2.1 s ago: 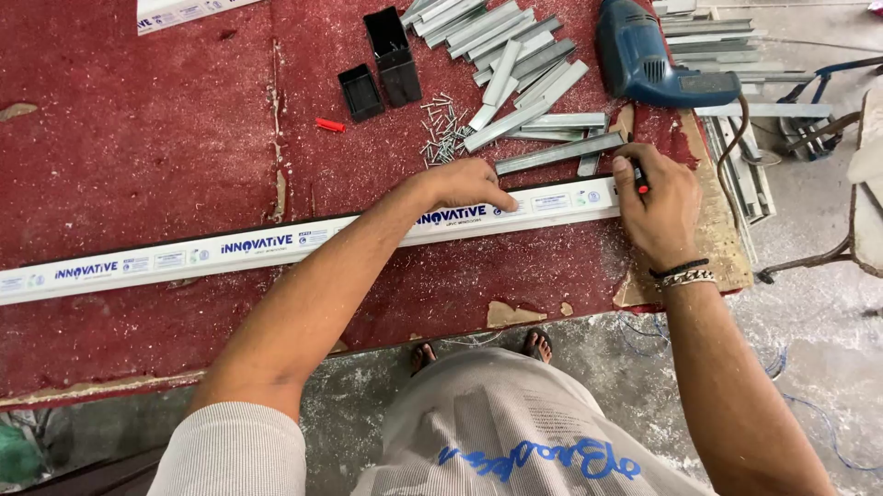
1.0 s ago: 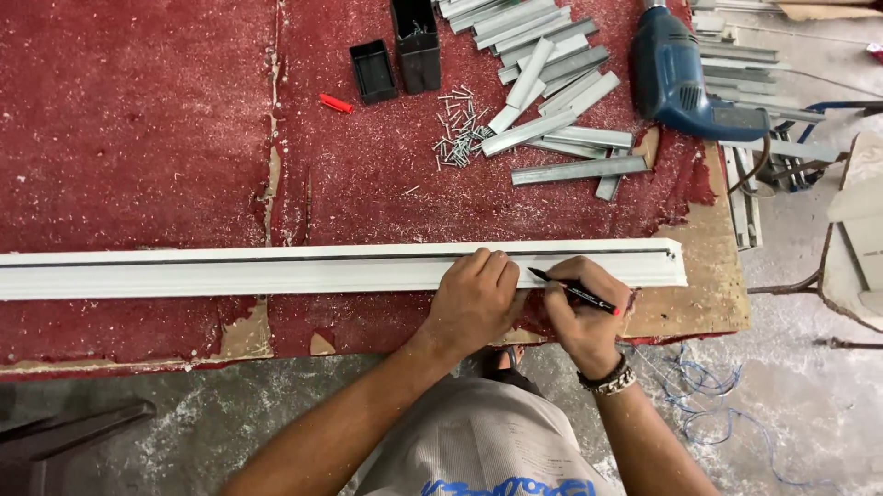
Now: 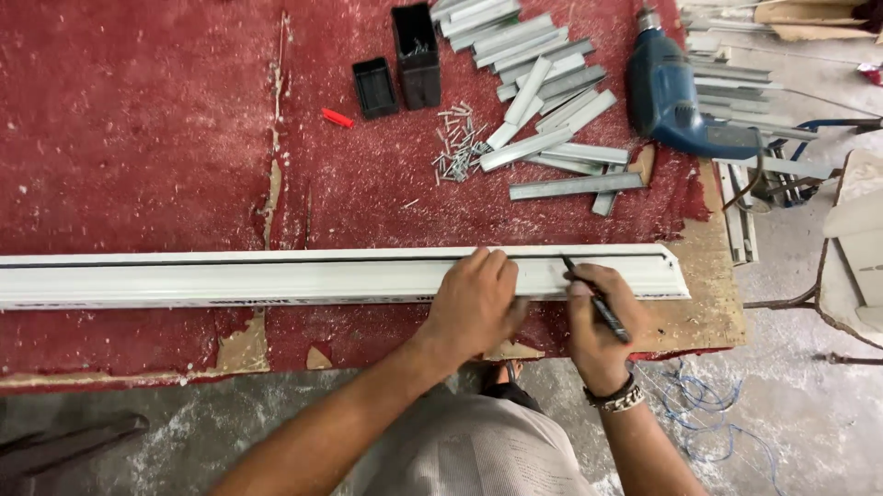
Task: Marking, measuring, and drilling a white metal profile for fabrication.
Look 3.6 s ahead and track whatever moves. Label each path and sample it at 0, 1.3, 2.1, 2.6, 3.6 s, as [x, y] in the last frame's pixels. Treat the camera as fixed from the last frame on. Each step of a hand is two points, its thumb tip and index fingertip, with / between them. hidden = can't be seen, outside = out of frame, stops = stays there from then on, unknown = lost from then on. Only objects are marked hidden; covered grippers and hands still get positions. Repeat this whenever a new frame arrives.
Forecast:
white profile with printed film: [345, 276] [442, 241] [379, 272] [356, 294] [425, 304]
black marker with red end: [596, 299] [379, 227] [302, 278] [269, 330] [364, 305]
left hand: [521, 301]/[504, 280] [280, 237]/[268, 230] [248, 312]/[209, 293] [242, 335]/[207, 314] [318, 123]/[316, 95]
right hand: [582, 284]/[580, 272] [357, 204]/[367, 197] [276, 277]/[270, 268] [253, 318]/[249, 310] [362, 302]/[353, 282]

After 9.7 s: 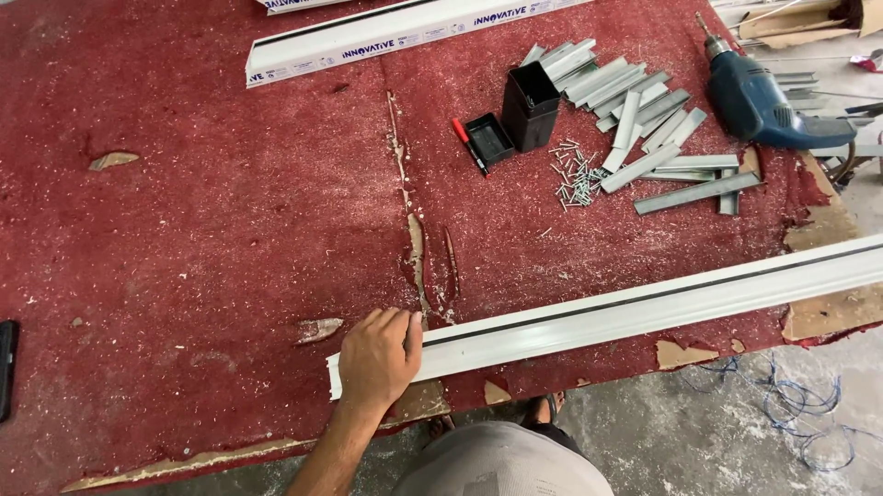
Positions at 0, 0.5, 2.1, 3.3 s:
white profile with printed film: [614, 316] [648, 312] [491, 55] outside
left hand: [416, 318]/[409, 333] [389, 346]/[380, 336] unknown

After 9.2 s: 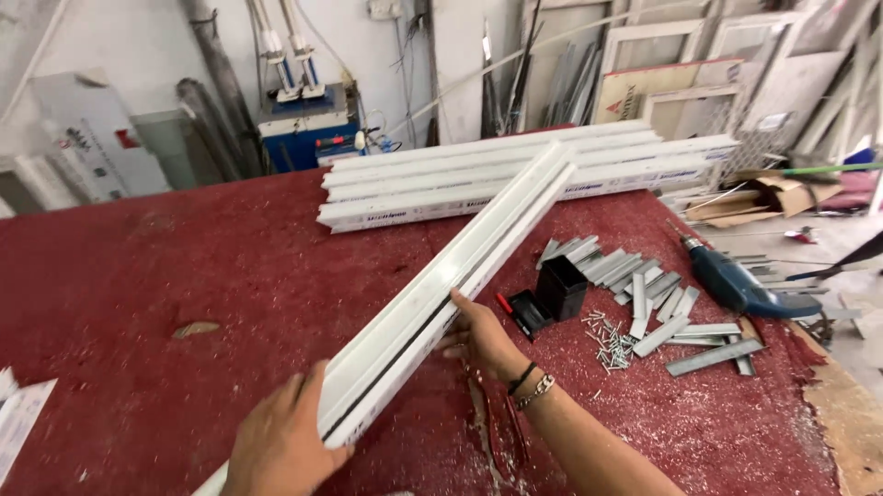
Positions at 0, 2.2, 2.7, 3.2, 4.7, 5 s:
white profile with printed film: [407, 328] [375, 262] stops
white profile with printed film: hidden [332, 256] [571, 465] [542, 487] [594, 493] [594, 493]
black marker with red end: [519, 322] [519, 322] [519, 322] [519, 322] [694, 469] [873, 401]
red marker cap: [502, 302] [502, 302] [502, 302] [502, 302] [726, 438] [611, 374]
left hand: [350, 455]/[314, 363] [380, 265]/[350, 226] outside/[508, 434] outside/[452, 473] [705, 442]/[706, 434] [629, 387]/[607, 393]
right hand: [457, 290]/[436, 313] [571, 409]/[571, 383] [803, 430]/[729, 432] [734, 423]/[726, 429] [755, 460]/[735, 437] outside

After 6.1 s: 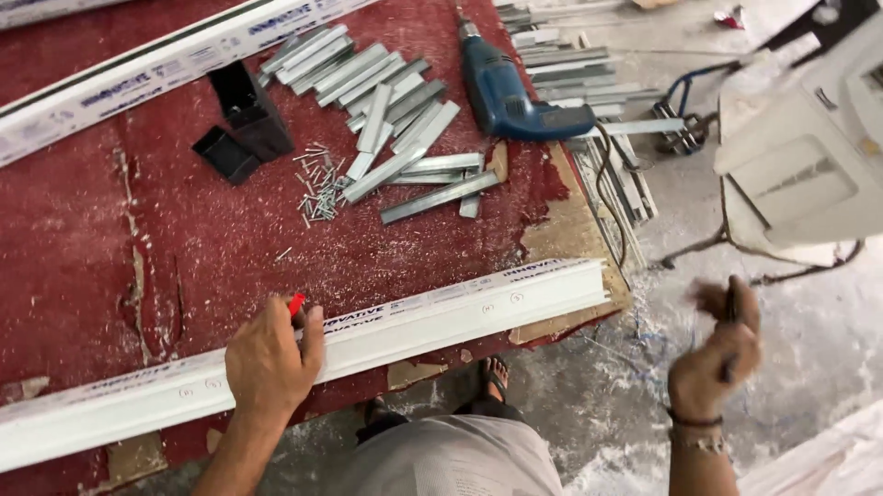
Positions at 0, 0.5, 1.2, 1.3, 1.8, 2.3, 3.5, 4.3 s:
white profile with printed film: [310, 351] [311, 357] [310, 353] [299, 355] [416, 277] [395, 288] [422, 282] [422, 282]
black marker with red end: [730, 331] [545, 343] [614, 334] [640, 339] [566, 282] [223, 365] [285, 355] [420, 323]
red marker cap: [295, 304] [298, 309] [282, 357] [258, 370] [344, 297] outside [100, 382] [375, 318]
left hand: [316, 309]/[296, 318] [314, 313]/[297, 324] [315, 388]/[283, 333] [290, 396]/[270, 341] [371, 320]/[347, 283] outside [148, 374]/[129, 358] [427, 327]/[398, 328]
right hand: [733, 318]/[702, 288] [518, 326]/[520, 320] [581, 322]/[575, 317] [607, 326]/[600, 317] [520, 278]/[524, 274] [117, 401]/[112, 389] [165, 380]/[164, 365] [430, 272]/[403, 304]

